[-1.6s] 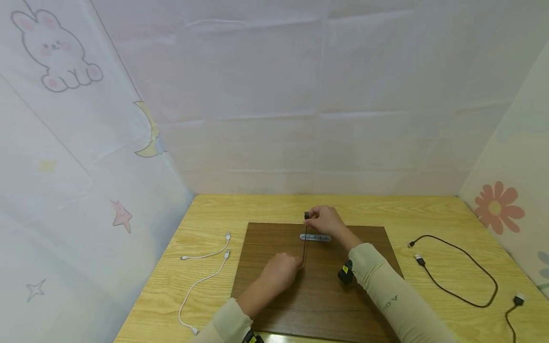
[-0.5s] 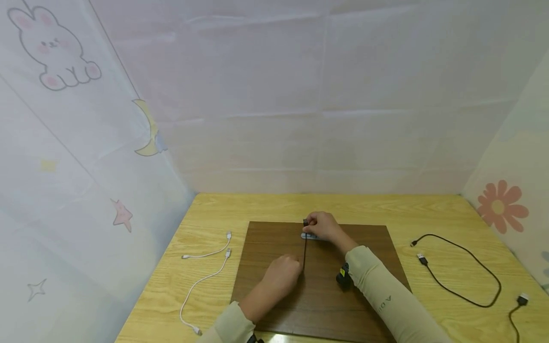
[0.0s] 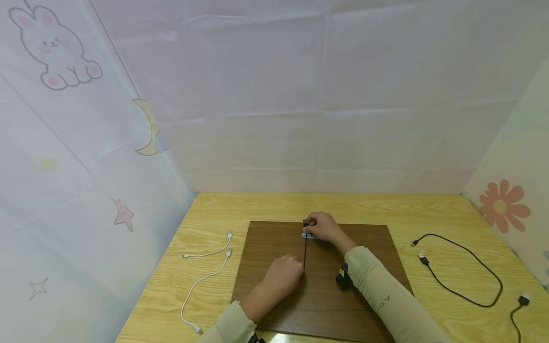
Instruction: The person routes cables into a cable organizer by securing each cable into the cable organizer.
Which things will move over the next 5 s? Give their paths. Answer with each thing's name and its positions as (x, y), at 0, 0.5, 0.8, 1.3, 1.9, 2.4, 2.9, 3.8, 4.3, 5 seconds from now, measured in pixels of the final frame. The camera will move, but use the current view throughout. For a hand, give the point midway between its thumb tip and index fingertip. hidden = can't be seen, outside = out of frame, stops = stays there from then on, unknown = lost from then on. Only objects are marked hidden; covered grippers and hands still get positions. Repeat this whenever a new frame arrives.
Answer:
left hand: (301, 274) (301, 276) (301, 278) (300, 281) (301, 280) (301, 277) (299, 278) (265, 264) (235, 269) (221, 277)
right hand: (310, 228) (310, 229) (311, 229) (310, 228) (312, 229) (312, 228) (350, 265) (369, 303) unknown

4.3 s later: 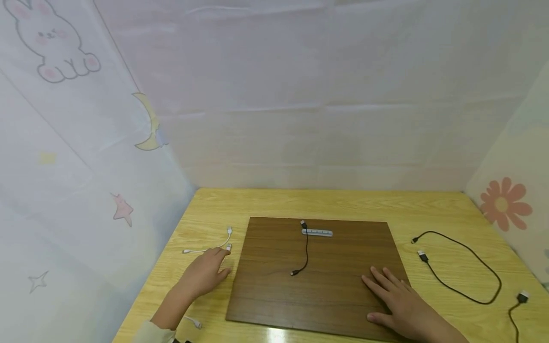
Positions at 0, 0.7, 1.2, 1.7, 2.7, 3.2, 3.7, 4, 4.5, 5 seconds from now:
longer white USB cable: (194, 322) (194, 322) (194, 322) (215, 269) (215, 266) (216, 264) (218, 258) (222, 253) (227, 249) (235, 242)
left hand: (235, 264) (220, 272) (219, 275) (219, 275) (217, 270) (219, 266) (222, 260) (227, 257) (233, 250) (241, 243)

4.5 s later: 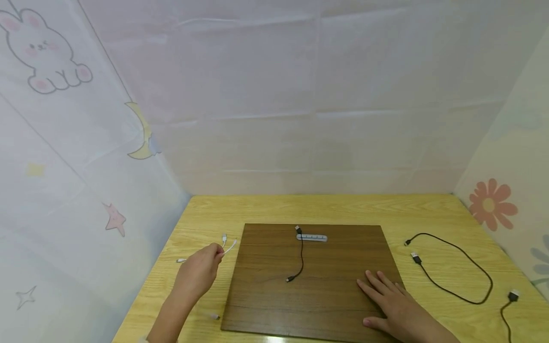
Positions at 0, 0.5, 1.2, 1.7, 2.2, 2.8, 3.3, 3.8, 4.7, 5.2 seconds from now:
longer white USB cable: (221, 256) (230, 249) (234, 265) (246, 267) (262, 273) (272, 281) (283, 286) (288, 286) (292, 288) (297, 283)
left hand: (228, 258) (236, 251) (251, 248) (267, 248) (282, 249) (295, 250) (306, 251) (312, 250) (317, 259) (313, 266)

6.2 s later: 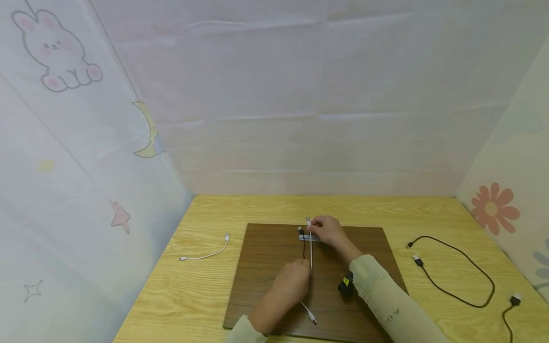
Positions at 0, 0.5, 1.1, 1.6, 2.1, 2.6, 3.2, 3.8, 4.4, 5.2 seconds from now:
left hand: (310, 277) (309, 280) (309, 281) (309, 281) (311, 281) (311, 281) (312, 286) (310, 289) stops
right hand: (315, 229) (312, 230) (311, 232) (311, 232) (313, 232) (312, 232) (314, 231) (314, 231) (315, 229) (335, 241)

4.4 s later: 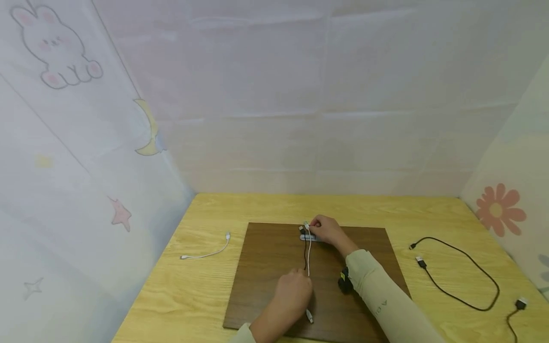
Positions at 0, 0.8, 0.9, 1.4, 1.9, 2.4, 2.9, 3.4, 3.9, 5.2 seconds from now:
left hand: (309, 290) (308, 288) (309, 288) (303, 288) (304, 287) (307, 284) (307, 294) (311, 300) (286, 283) (229, 249)
right hand: (317, 228) (337, 241) (344, 250) (358, 296) (369, 311) stops

